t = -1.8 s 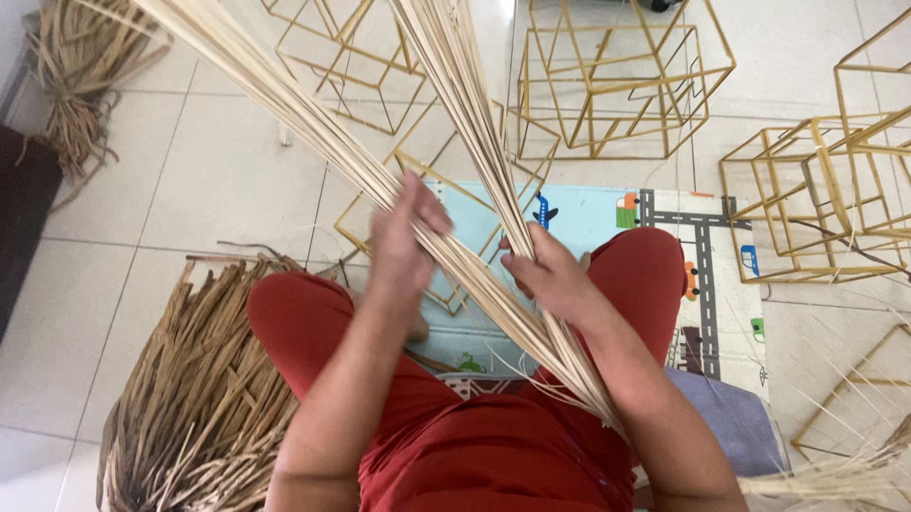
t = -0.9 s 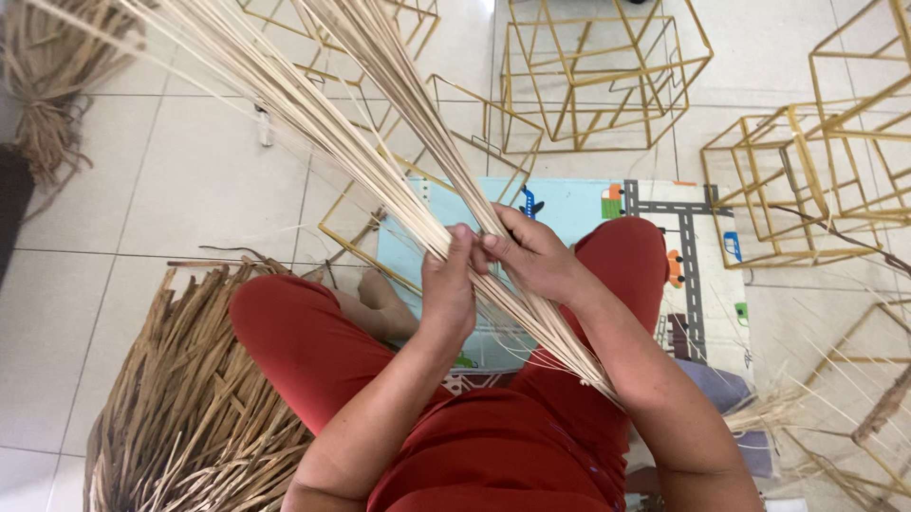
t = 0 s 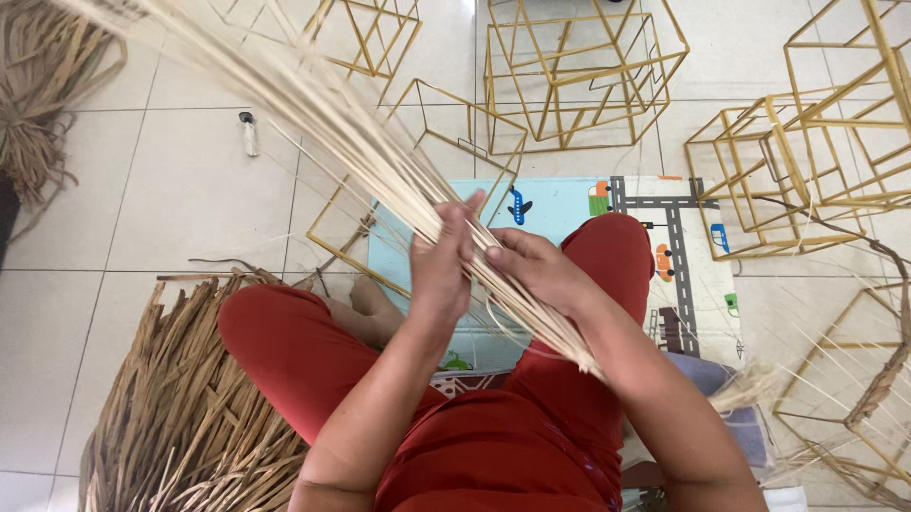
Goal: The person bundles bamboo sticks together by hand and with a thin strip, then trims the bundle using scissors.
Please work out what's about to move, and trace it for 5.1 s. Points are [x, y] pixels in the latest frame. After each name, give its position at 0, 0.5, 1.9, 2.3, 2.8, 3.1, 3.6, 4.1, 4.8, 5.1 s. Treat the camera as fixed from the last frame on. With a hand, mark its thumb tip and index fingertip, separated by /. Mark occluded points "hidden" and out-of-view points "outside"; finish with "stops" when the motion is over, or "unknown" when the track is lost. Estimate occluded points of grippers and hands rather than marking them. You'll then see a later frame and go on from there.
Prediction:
bundle of pale bamboo sticks: [434, 213] [434, 256] [367, 235] [359, 237] [349, 237] [362, 241] [370, 251] [365, 249] [359, 253] [356, 254]
left hand: [448, 206]/[458, 216] [447, 252]/[450, 242] [333, 210]/[360, 221] [326, 213]/[352, 225] [321, 213]/[346, 225] [339, 216]/[362, 224] [335, 223]/[358, 236] [313, 221]/[338, 234] [313, 227]/[339, 237] [309, 226]/[331, 234]
right hand: [490, 252]/[477, 246] [490, 264]/[485, 234] [571, 322]/[567, 309] [565, 273]/[566, 265] [547, 321]/[550, 319] [535, 284]/[533, 272] [554, 271]/[555, 262] [575, 260]/[576, 261] [539, 282]/[549, 280] [584, 284]/[584, 278]

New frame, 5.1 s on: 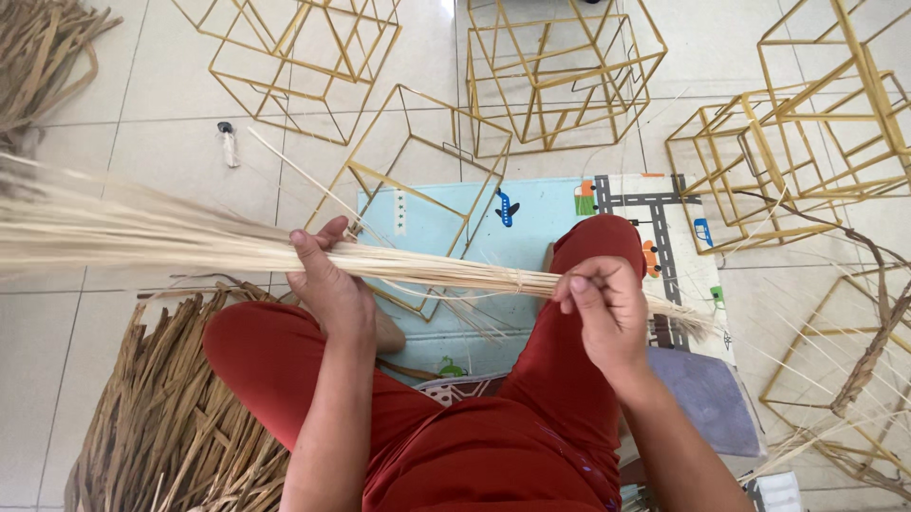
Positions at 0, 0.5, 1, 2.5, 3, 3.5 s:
bundle of pale bamboo sticks: [342, 260] [344, 260] [343, 261] [363, 262] [294, 241] [358, 273]
left hand: [293, 234]/[315, 240] [293, 238]/[320, 248] [289, 236]/[316, 247] [60, 224]/[104, 220] [225, 207]/[272, 215] [345, 289]/[372, 307]
right hand: [571, 279]/[570, 273] [520, 280]/[540, 286] [543, 298]/[531, 290] [767, 387]/[773, 386] unknown

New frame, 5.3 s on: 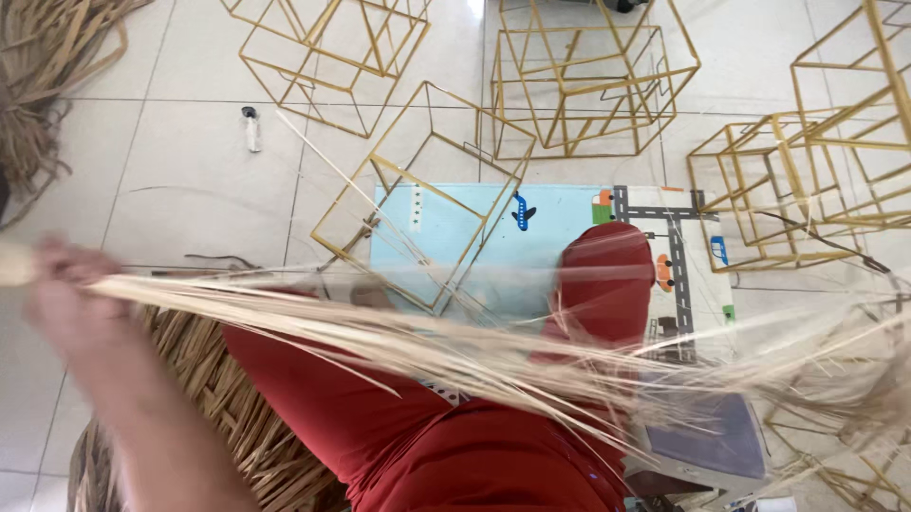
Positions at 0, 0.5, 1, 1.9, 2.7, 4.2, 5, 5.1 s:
bundle of pale bamboo sticks: [285, 316] [108, 228] [130, 304] hidden [362, 193] [284, 297] [407, 278] [401, 273]
smaller bundle of tan bamboo sticks: hidden hidden [604, 206] [569, 292] [519, 224] stops
left hand: [77, 244]/[75, 238] [274, 206]/[282, 198] [415, 237]/[425, 237] [476, 236]/[479, 246] [400, 187]/[426, 175] [114, 236]/[147, 235] [348, 234]/[371, 248] [386, 243]/[406, 255]

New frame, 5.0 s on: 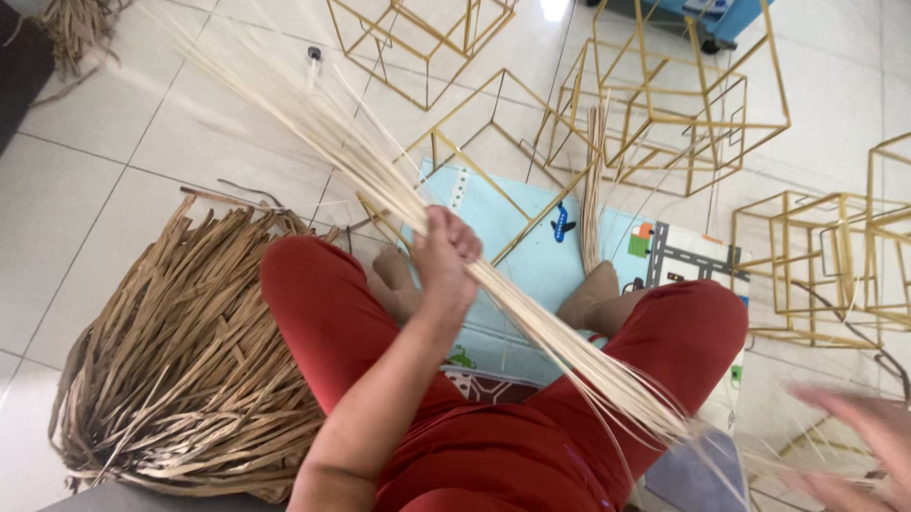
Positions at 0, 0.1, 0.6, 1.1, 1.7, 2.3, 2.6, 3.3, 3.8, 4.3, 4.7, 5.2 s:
bundle of pale bamboo sticks: [470, 263] [465, 256] [474, 282] [527, 342] [525, 342] [529, 349] [526, 351] [525, 351] [524, 357] [465, 313] [447, 334] [456, 334]
left hand: [426, 207]/[444, 226] [459, 225]/[475, 241] [398, 179]/[412, 204] [510, 263]/[511, 282] [525, 290]/[534, 301] [515, 281]/[529, 292] [510, 280]/[525, 291] [510, 279]/[521, 295] [501, 271]/[514, 293] [339, 175]/[360, 191] [313, 188]/[332, 200] [365, 225]/[380, 232]
right hand: [806, 466]/[811, 392] [654, 395]/[667, 318] [590, 416]/[599, 398] [532, 218]/[495, 175] [403, 181]/[428, 191] [479, 235]/[510, 228] [466, 223]/[486, 231] [428, 216]/[422, 211] [424, 219]/[420, 192] [483, 344]/[483, 353] [481, 379]/[492, 391] [471, 301]/[465, 312]

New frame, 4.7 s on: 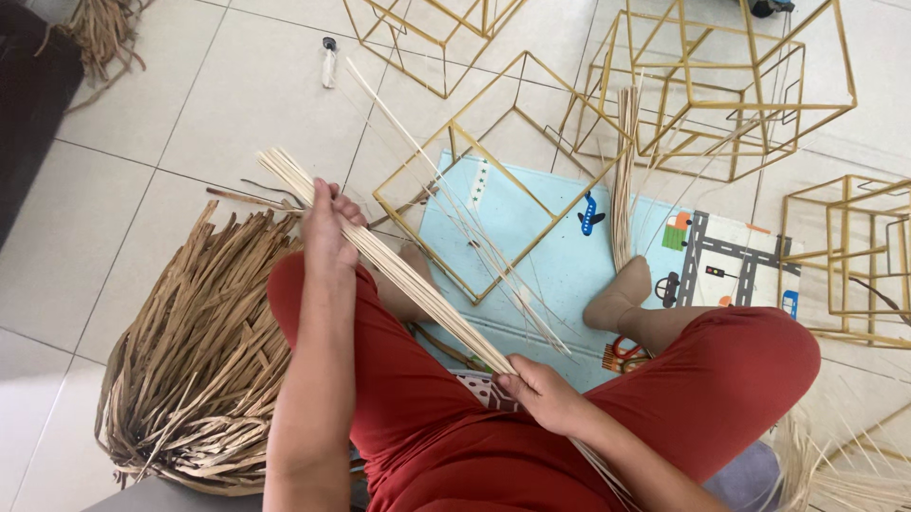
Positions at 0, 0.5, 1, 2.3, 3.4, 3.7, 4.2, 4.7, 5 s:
bundle of pale bamboo sticks: [463, 330] [473, 326] [460, 298] [491, 323] [485, 326] [483, 338] [455, 352] [434, 369] [420, 381]
thin bamboo strip: [444, 185] [444, 185] [443, 185] [606, 294] [599, 410] [609, 416] [619, 421] [610, 425] [598, 429]
left hand: [316, 179]/[338, 191] [374, 213]/[391, 220] [395, 215]/[408, 228] [402, 205]/[418, 216] [376, 213]/[394, 218] [326, 212]/[349, 221] [208, 260]/[225, 261] [149, 302]/[165, 300] [101, 319]/[120, 311]
right hand: [498, 375]/[510, 386] [488, 292]/[483, 302] [474, 226]/[477, 230] [522, 143]/[521, 146] [519, 349]/[524, 348] [507, 341]/[509, 353] [503, 367]/[507, 380] [504, 378]/[510, 389] [504, 392]/[512, 400]

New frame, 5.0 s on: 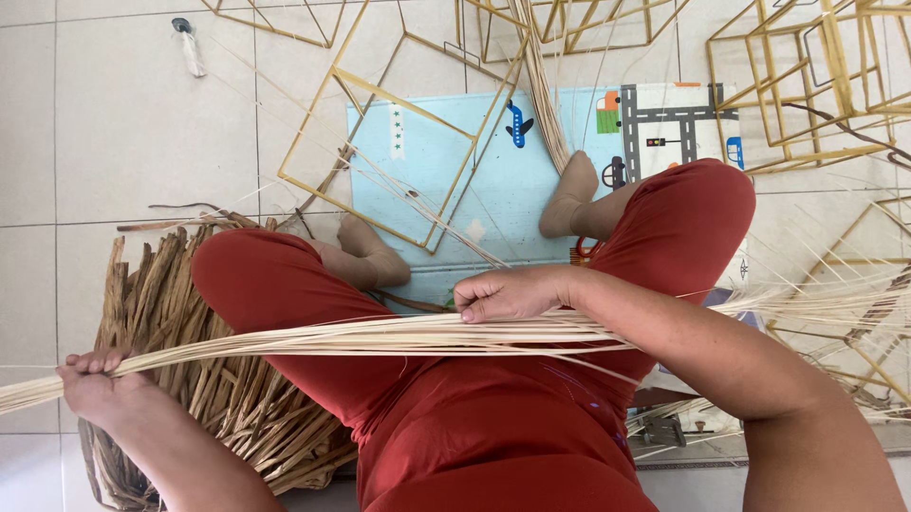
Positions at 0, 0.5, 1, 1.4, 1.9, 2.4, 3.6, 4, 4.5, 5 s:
bundle of pale bamboo sticks: [391, 336] [393, 350] [379, 344] [415, 322] [431, 262] [454, 236] [465, 251] [462, 252] [507, 206] [545, 172]
thin bamboo strip: [541, 321] [519, 344] [484, 329] [582, 290] [313, 276] [480, 245] [483, 243] [485, 247] [497, 255] hidden
left hand: [57, 378]/[71, 365] [52, 370]/[70, 360] outside/[14, 357] [44, 393]/[65, 378] [128, 311]/[93, 307] [466, 249]/[447, 250] [442, 269]/[428, 262] [445, 268]/[430, 261] [472, 229]/[466, 238] [431, 234]/[426, 246]
right hand: [462, 318]/[475, 323] [452, 334]/[451, 330] [363, 352]/[357, 334] [455, 317]/[457, 307] [469, 249]/[478, 243] [479, 226]/[489, 221] [504, 262]/[491, 227] [490, 246]/[505, 247] [561, 206]/[574, 184] [681, 95]/[693, 96]

